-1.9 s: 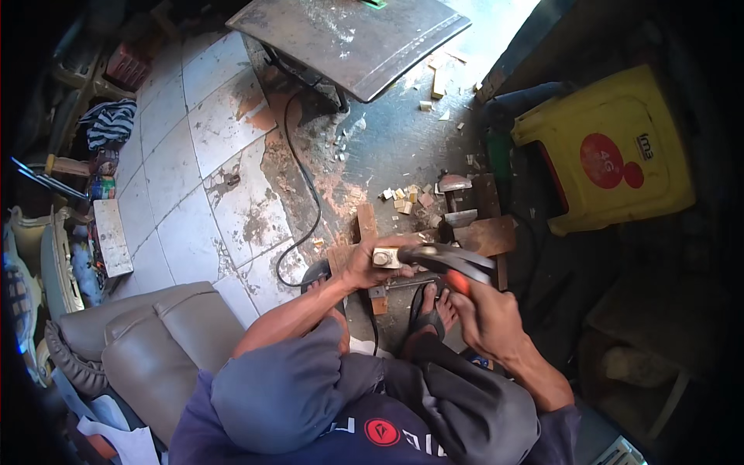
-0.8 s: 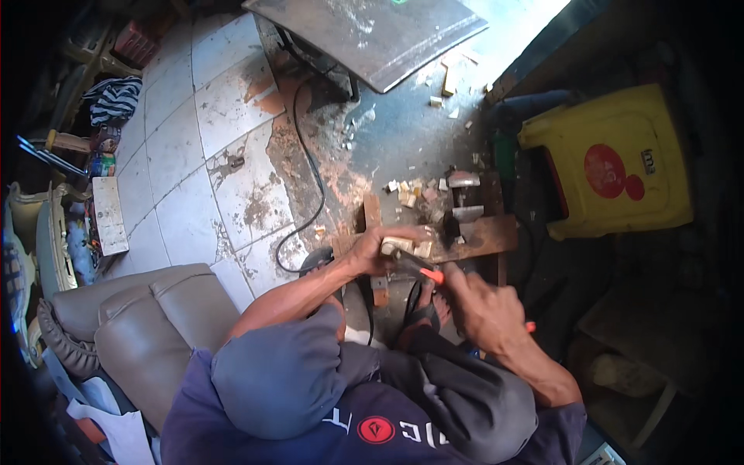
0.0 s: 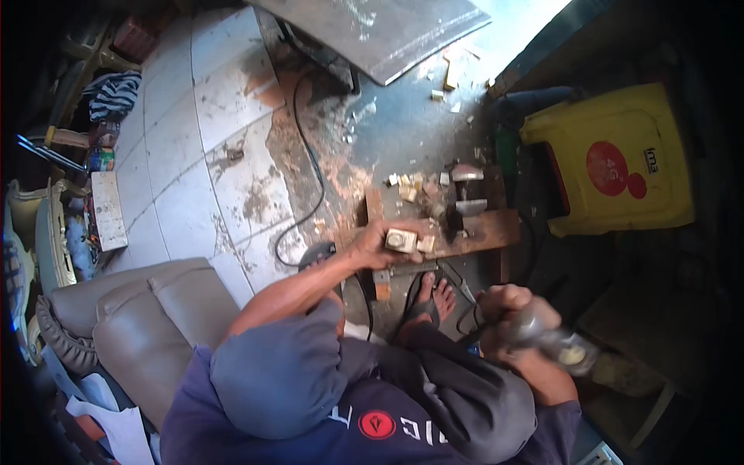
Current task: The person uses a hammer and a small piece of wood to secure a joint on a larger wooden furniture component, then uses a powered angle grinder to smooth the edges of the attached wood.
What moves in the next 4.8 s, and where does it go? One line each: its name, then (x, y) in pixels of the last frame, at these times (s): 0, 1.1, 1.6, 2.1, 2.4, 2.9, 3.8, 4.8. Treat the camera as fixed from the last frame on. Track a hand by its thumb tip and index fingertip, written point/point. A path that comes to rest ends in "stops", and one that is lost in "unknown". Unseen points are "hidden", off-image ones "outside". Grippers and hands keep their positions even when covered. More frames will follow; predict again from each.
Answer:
claw hammer with orange handle: (532, 331) (517, 239) (507, 287) (500, 285) (490, 288) (485, 301) stops
curved yellow wooden piece with metal fitting: (406, 242) (391, 241) (377, 239) (367, 232) (378, 241) (371, 238) (348, 239) (220, 94)
left hand: (414, 264)/(426, 239) (407, 247)/(402, 235) (391, 242)/(391, 229) (362, 225)/(369, 212) (368, 212)/(378, 219) (370, 208)/(376, 210) (368, 215)/(367, 209) (246, 33)/(246, 56)
right hand: (460, 304)/(468, 288) (502, 257)/(503, 245) (493, 291)/(509, 288) (479, 294)/(502, 287) (469, 297)/(491, 288) (479, 312)/(490, 303) (483, 306)/(488, 309) (571, 275)/(594, 267)

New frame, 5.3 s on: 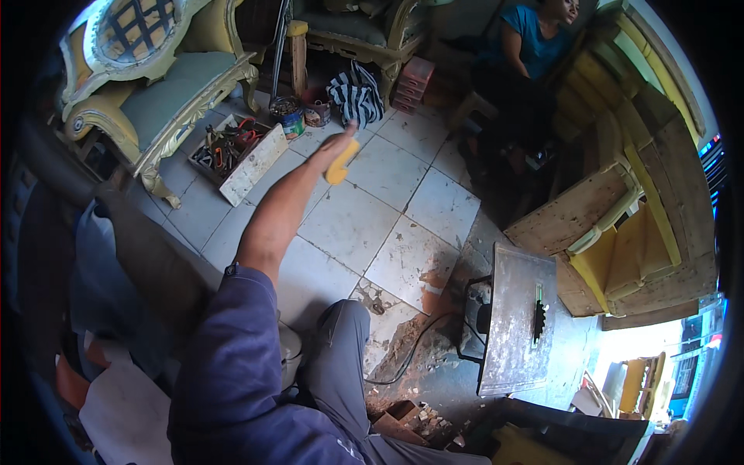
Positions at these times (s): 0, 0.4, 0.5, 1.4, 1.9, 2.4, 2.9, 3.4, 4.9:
curved yellow wooden piece with metal fitting: (341, 163) (276, 146) (274, 143) (276, 131) (448, 228) (471, 435) (460, 442) (449, 449) (448, 450)
thin metal punch rod: hidden hidden hidden (276, 109) (474, 193) (495, 428) (471, 446) (455, 456) (451, 455)
left hand: (359, 128)/(352, 145) (281, 132)/(270, 126) (274, 127)/(265, 117) (282, 112)/(278, 111) (452, 199)/(455, 195) (484, 425)/(487, 420) (457, 450)/(463, 450) (439, 458)/(448, 461) (434, 459)/(445, 463)
right hand: outside (512, 379)/(511, 374) (503, 359)/(502, 356) (490, 376)/(491, 373) outside/(512, 464) outside outside/(458, 460) (463, 420)/(456, 412) (459, 428)/(454, 432)

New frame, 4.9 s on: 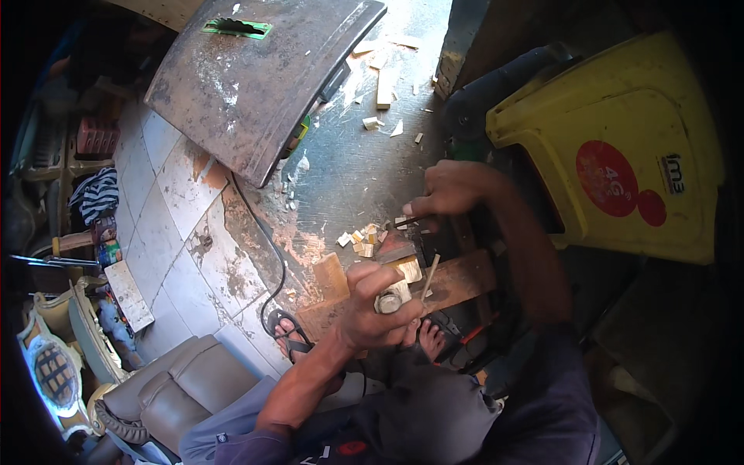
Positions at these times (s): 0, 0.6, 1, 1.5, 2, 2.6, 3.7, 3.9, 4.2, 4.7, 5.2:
curved yellow wooden piece with metal fitting: (398, 285) (397, 285) (398, 285) (414, 282) (413, 282) (406, 284) (422, 291) (432, 292) (443, 299) (430, 283) (430, 283)
thin metal punch rod: (429, 279) (428, 279) (428, 278) (443, 277) (442, 281) (366, 292) hidden hidden hidden (386, 252) (406, 298)
metal vise screw handle: (403, 222) (383, 233) (401, 224) (418, 222) (381, 236) (394, 232) (425, 226) (434, 229) (431, 235) hidden hidden
left hand: (406, 313)/(418, 311) (408, 312)/(418, 309) (407, 311)/(416, 309) (413, 310)/(428, 308) (414, 316)/(434, 314) (382, 344)/(365, 325) (433, 307)/(422, 269) (442, 302)/(428, 274) (436, 304)/(432, 279) (384, 261)/(382, 225) (416, 317)/(439, 292)
right hand: (402, 218)/(427, 220) (369, 230)/(399, 234) (388, 223)/(422, 229) (410, 220)/(435, 222) (375, 238)/(379, 240) (400, 223)/(395, 236) (418, 226)/(431, 223) (424, 228)/(445, 226) (425, 234)/(457, 225) (544, 263)/(542, 256) (491, 317)/(499, 313)

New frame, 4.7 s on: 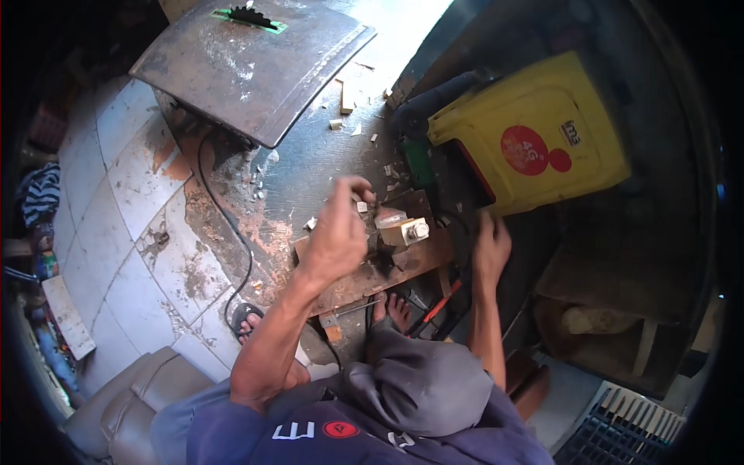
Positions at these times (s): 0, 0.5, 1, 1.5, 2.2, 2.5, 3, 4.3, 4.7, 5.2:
claw hammer with orange handle: (436, 308) (436, 308) (435, 311) (514, 287) (569, 348) (545, 305) (555, 288) (568, 256) (547, 256) (532, 249)
thin metal punch rod: (374, 206) (416, 213) (413, 223) (412, 224) (434, 243) (422, 244) (407, 201) (419, 220) (421, 201) (426, 210)
left hand: (375, 212)/(369, 186) (430, 219)/(432, 214) (428, 228)/(428, 225) (426, 232)/(425, 231) (418, 245)/(443, 240) (413, 242)/(436, 233) (429, 209)/(434, 210) (429, 216)/(428, 221) (435, 207)/(431, 217) (429, 218)/(430, 223)
right hand: (485, 213)/(480, 214) (442, 287)/(445, 287) (441, 294)/(455, 288) (504, 281)/(511, 270) (502, 317)/(513, 297) (505, 313)/(519, 286) (523, 293)/(533, 271) (530, 270)/(552, 231) (520, 265)/(531, 234) (509, 264)/(527, 232)

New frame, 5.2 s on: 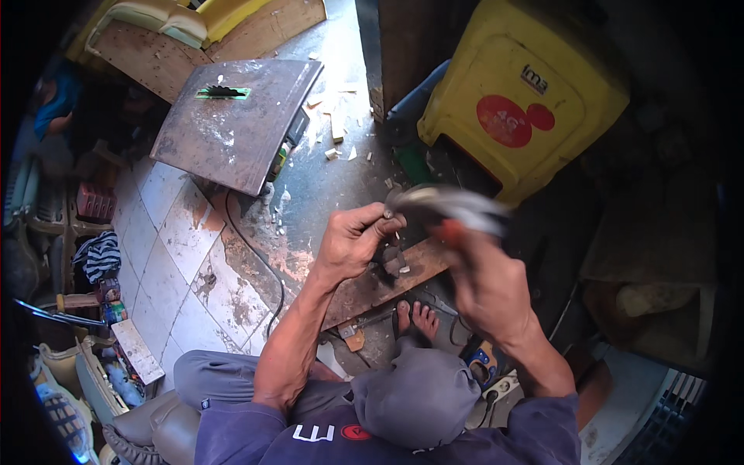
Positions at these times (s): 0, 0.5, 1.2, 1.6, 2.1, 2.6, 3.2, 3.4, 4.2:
claw hammer with orange handle: (451, 235) (502, 238) (463, 230) (576, 240) (543, 229) (566, 250) (472, 281) (475, 280) (408, 253)
thin metal punch rod: (387, 216) (367, 206) (387, 221) (393, 223) (386, 229) (311, 200) (324, 243) (330, 241) (351, 245)
left hand: (391, 224)/(396, 228) (376, 209)/(389, 216) (388, 229)/(391, 235) (391, 224)/(395, 233) (384, 225)/(391, 232) (313, 198)/(337, 201) (320, 229)/(322, 216) (322, 248)/(334, 224) (332, 267)/(347, 237)
right hand: (458, 255)/(466, 214) (495, 253)/(514, 207) (476, 256)/(475, 223) (475, 253)/(489, 209) (476, 254)/(483, 208) (553, 258)/(555, 225) (469, 288)/(471, 269) (471, 287)/(473, 267) (420, 277)/(420, 238)

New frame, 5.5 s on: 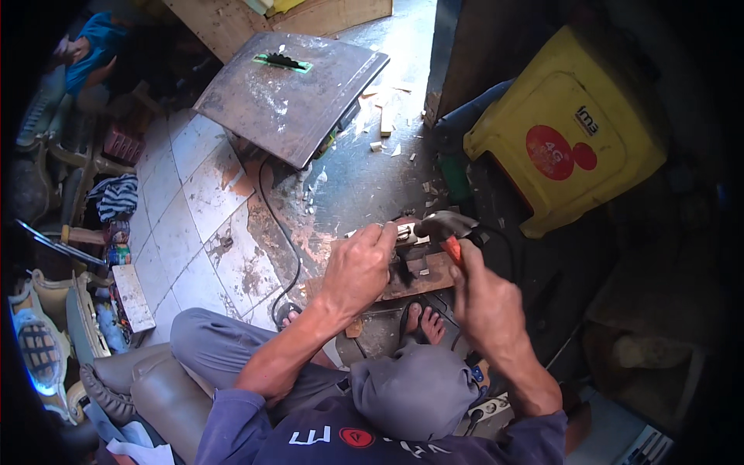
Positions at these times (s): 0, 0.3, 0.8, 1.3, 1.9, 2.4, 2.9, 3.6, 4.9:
claw hammer with orange handle: (453, 250) (499, 256) (468, 264) (457, 256) (468, 263) (461, 264) (480, 263) (471, 270) (522, 266)
thin metal punch rod: (401, 235) (398, 238) (394, 234) (397, 222) (407, 227) (407, 225) (405, 190) (407, 206) (420, 212)
left hand: (377, 256)/(393, 233) (378, 250)/(392, 231) (388, 246)/(387, 241) (377, 247)/(391, 235) (377, 231)/(400, 221) (381, 218)/(409, 216) (407, 203)/(418, 204) (409, 215)/(420, 220) (414, 222)/(424, 226)
right hand: (458, 281)/(461, 252) (488, 270)/(501, 238) (462, 276)/(469, 249) (459, 271)/(463, 239) (463, 273)/(467, 252) (453, 275)/(457, 254) (468, 273)/(476, 255) (460, 280)/(470, 258) (508, 276)/(514, 255)

